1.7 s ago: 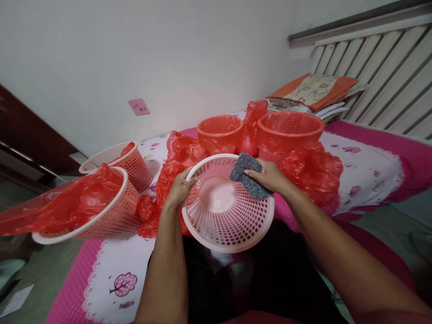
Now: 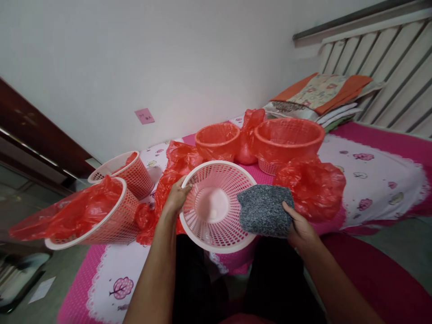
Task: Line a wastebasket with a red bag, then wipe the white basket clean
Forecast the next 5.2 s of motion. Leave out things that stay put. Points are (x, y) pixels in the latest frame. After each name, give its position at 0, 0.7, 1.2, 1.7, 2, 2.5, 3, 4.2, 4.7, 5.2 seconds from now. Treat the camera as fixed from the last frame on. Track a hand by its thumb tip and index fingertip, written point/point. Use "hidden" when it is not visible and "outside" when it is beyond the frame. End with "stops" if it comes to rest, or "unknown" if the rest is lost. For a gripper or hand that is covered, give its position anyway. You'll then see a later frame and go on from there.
pale pink-white mesh wastebasket: (219, 205) (218, 208) (215, 206) (209, 207) (211, 207) (214, 205) (215, 203) (217, 203) (218, 197) (216, 199)
gray speckled cloth: (265, 211) (264, 214) (206, 209) (207, 209) (211, 201) (216, 200) (220, 199) hidden (206, 206) (223, 210)
left hand: (196, 184)/(197, 177) (194, 186)/(196, 180) (190, 181)/(193, 176) (187, 186)/(192, 177) (188, 186)/(192, 177) (190, 187)/(192, 177) (190, 188)/(193, 177) (189, 190)/(192, 179) (190, 186)/(192, 177) (191, 184)/(193, 175)
right hand: (277, 202)/(272, 200) (265, 211)/(258, 198) (222, 213)/(218, 212) (201, 212)/(199, 213) (208, 207)/(203, 203) unknown

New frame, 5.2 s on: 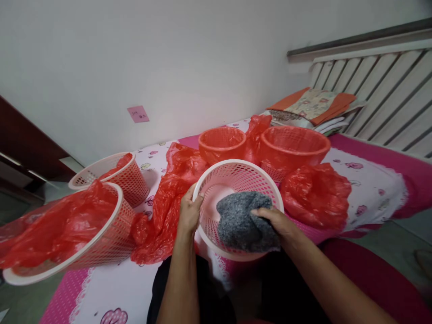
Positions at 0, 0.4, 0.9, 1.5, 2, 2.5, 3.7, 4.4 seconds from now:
pale pink-white mesh wastebasket: (235, 209) (236, 209) (239, 211) (235, 210) (239, 211) (236, 210) (241, 216) (238, 210)
gray speckled cloth: (246, 221) (245, 210) (215, 192) (242, 210) (212, 211) (251, 214) (221, 176) (249, 174)
left hand: (206, 191)/(205, 180) (208, 190)/(206, 180) (205, 187)/(208, 179) (206, 195)/(206, 183) (208, 189)/(209, 182) (209, 196)/(209, 184) (211, 197)/(214, 183) (210, 193)/(209, 182)
right hand: (249, 210)/(242, 204) (249, 202)/(246, 198) (210, 193)/(210, 188) (246, 199)/(245, 195) (208, 224)/(205, 220) (258, 197)/(256, 194) (213, 181)/(212, 177) (244, 175)/(250, 170)

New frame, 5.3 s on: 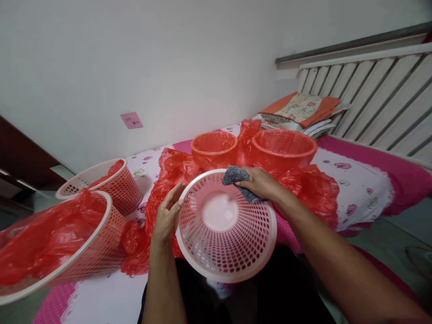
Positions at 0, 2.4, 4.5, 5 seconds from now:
pale pink-white mesh wastebasket: (225, 223) (228, 220) (231, 218) (214, 188)
gray speckled cloth: (242, 182) (212, 248) (252, 219) (243, 222)
left hand: (185, 200)/(182, 184) (191, 193)/(193, 184) (197, 196)/(192, 182) (205, 195)/(204, 185)
right hand: (237, 183)/(236, 181) (221, 249)/(216, 254) (266, 200)/(248, 200) unknown

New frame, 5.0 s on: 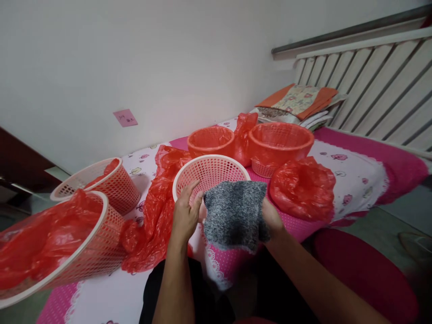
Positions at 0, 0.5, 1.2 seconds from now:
gray speckled cloth: (240, 216) (229, 220) (232, 207)
left hand: (202, 192)/(200, 182) (211, 197)/(207, 192) (207, 200)/(203, 192)

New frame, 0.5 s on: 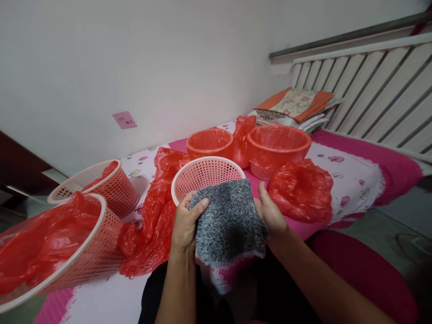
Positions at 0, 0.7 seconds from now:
gray speckled cloth: (228, 221) (231, 208)

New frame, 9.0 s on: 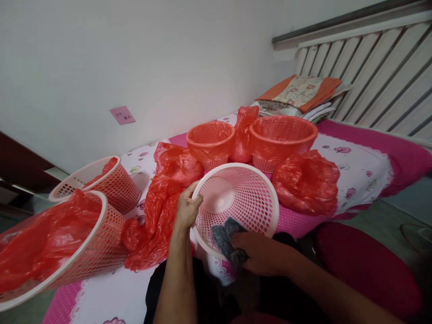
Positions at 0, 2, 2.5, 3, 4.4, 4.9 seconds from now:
pale pink-white mesh wastebasket: (233, 210) (232, 199) stops
gray speckled cloth: hidden hidden hidden (213, 225) (233, 210) (217, 192)

